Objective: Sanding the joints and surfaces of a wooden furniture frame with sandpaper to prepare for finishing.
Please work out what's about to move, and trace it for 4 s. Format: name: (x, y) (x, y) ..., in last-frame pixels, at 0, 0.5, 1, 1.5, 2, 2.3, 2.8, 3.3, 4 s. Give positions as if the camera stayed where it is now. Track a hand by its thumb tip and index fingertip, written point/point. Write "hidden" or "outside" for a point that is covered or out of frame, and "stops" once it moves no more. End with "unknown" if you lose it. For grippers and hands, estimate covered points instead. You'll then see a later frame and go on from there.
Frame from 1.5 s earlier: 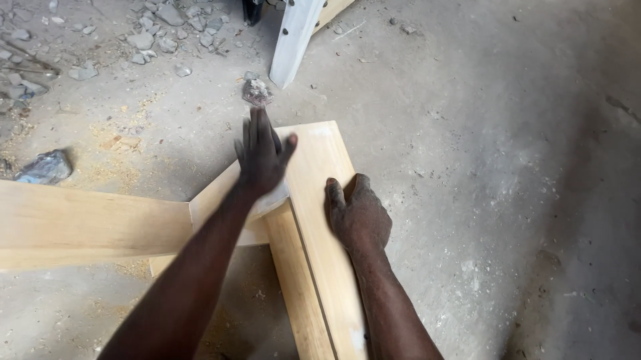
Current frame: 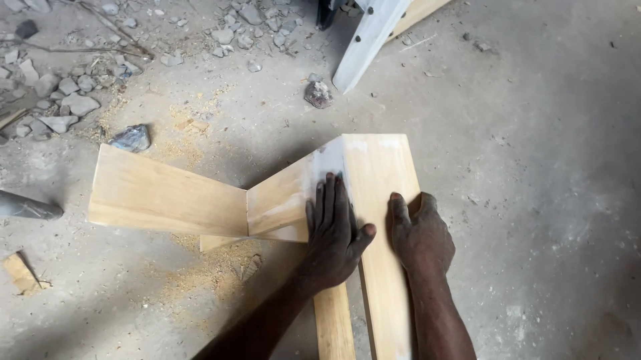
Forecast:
small folded sandpaper piece: hidden hidden hidden (331, 143) (336, 128) (338, 189) (351, 192) (354, 187) (358, 190)
left hand: (373, 219)/(337, 173) (371, 216)/(339, 169) (367, 189)/(337, 146) (364, 157)/(332, 120) (370, 134)/(337, 101) (377, 208)/(339, 163) (391, 224)/(352, 172) (396, 223)/(355, 171) (401, 223)/(364, 170)
right hand: (393, 198)/(409, 214) (394, 198)/(409, 213) (394, 195)/(410, 209) (394, 198)/(410, 212) (397, 199)/(417, 207) (398, 199)/(420, 206) (396, 200)/(414, 211) stops

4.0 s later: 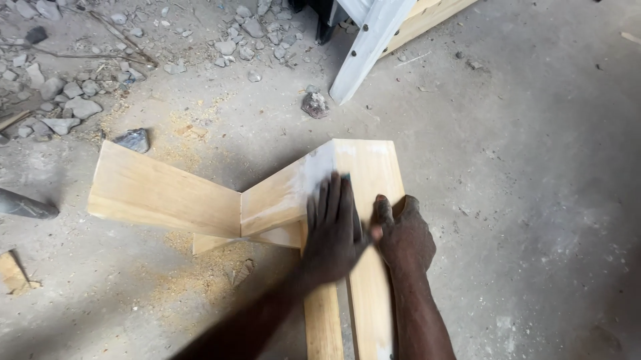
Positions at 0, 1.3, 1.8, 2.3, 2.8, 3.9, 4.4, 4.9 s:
small folded sandpaper piece: (339, 190) hidden hidden hidden (322, 187) (323, 193) hidden hidden
left hand: (378, 222)/(344, 171) (351, 152)/(323, 118) (342, 164)/(317, 130) (347, 189)/(322, 151) (357, 208)/(327, 165) (352, 206)/(324, 164) (352, 213)/(323, 171) (355, 196)/(326, 155)

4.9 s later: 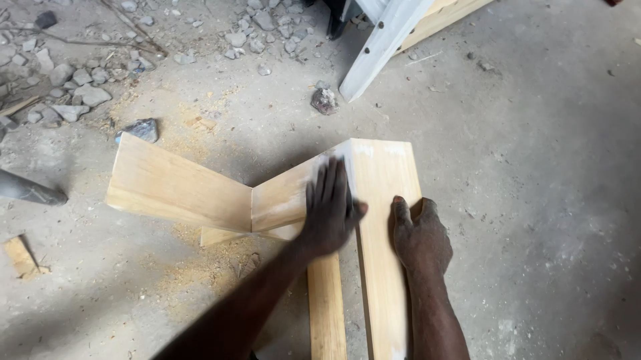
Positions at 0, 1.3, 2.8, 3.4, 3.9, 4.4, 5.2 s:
small folded sandpaper piece: hidden (347, 161) (332, 206) (281, 261) (334, 192) (345, 202) (345, 158)
left hand: (366, 199)/(339, 157) (383, 193)/(356, 145) (353, 246)/(354, 232) (276, 252)/(284, 253) (350, 220)/(336, 172) (363, 233)/(349, 190) (380, 178)/(349, 137)

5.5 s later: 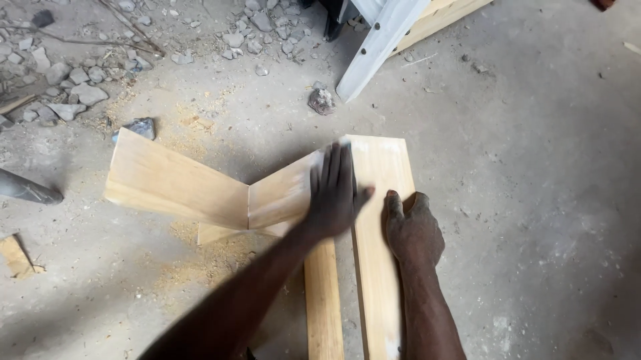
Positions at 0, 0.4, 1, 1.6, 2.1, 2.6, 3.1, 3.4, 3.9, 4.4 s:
small folded sandpaper piece: (340, 162) (338, 127) hidden hidden (336, 127) (339, 125) (338, 124) (346, 182) (336, 171) (329, 264)
left hand: (375, 184)/(345, 142) (369, 140)/(337, 108) (364, 153)/(335, 120) (370, 166)/(340, 130) (367, 148)/(338, 115) (373, 136)/(341, 107) (372, 142)/(341, 110) (376, 201)/(343, 160) (366, 200)/(338, 156) (316, 265)/(329, 255)
right hand: (391, 195)/(407, 209) (389, 197)/(407, 208) (389, 194)/(405, 209) (393, 196)/(410, 209) (393, 197)/(412, 210) (394, 197)/(410, 211) (392, 196)/(411, 209) (396, 199)/(414, 212) (392, 205)/(416, 211) (396, 211)/(421, 217)

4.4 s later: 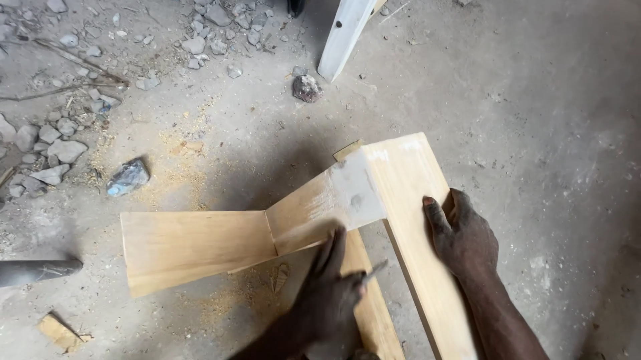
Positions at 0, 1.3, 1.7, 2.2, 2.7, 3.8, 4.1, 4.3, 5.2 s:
small folded sandpaper piece: (373, 272) (324, 257) (310, 244) (322, 255) (357, 200) (364, 210) (364, 207) (369, 202) (420, 171)
light wooden furniture frame: (322, 210) (332, 205) (328, 204) (333, 215) (333, 201) (341, 206) (336, 206) (336, 203) (340, 199)
left hand: (361, 278)/(368, 262) (323, 253)/(320, 257) (315, 242)/(306, 246) (317, 271)/(315, 248) (367, 233)/(359, 198) (381, 253)/(374, 209) (372, 242)/(371, 207) (380, 249)/(376, 205) (412, 233)/(419, 177)
right hand: (427, 203)/(450, 199) (423, 197)/(446, 200) (427, 202)/(450, 206) (436, 197)/(456, 199) (435, 191)/(462, 178) (438, 202)/(457, 202) (437, 199)/(460, 184) (440, 167)/(449, 167) (434, 146)/(444, 156)

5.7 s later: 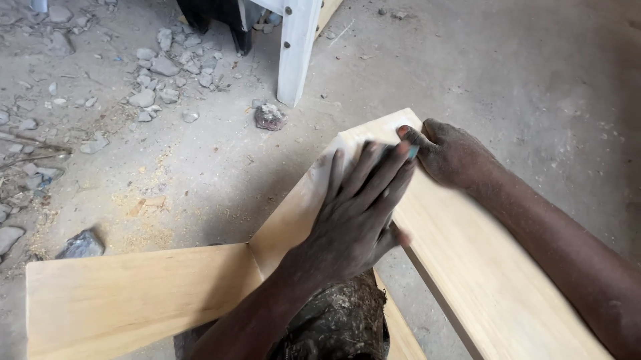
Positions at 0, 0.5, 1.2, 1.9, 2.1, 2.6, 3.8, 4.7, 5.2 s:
small folded sandpaper piece: (395, 160) (364, 195) (368, 198) (427, 156) (347, 211) (344, 210) (404, 173) (378, 187) (362, 183)
left hand: (405, 241)/(395, 171) (380, 273)/(374, 205) (390, 275)/(389, 201) (420, 257)/(430, 177) (374, 279)/(369, 208) (369, 276)/(362, 209) (394, 232)/(414, 185) (385, 237)/(387, 190) (373, 231)/(371, 183)
right hand: (403, 131)/(417, 150) (404, 136)/(420, 152) (408, 150)/(424, 155) (407, 161)/(424, 151) (407, 138)/(427, 158) (405, 138)/(423, 156) (410, 138)/(426, 163) stops

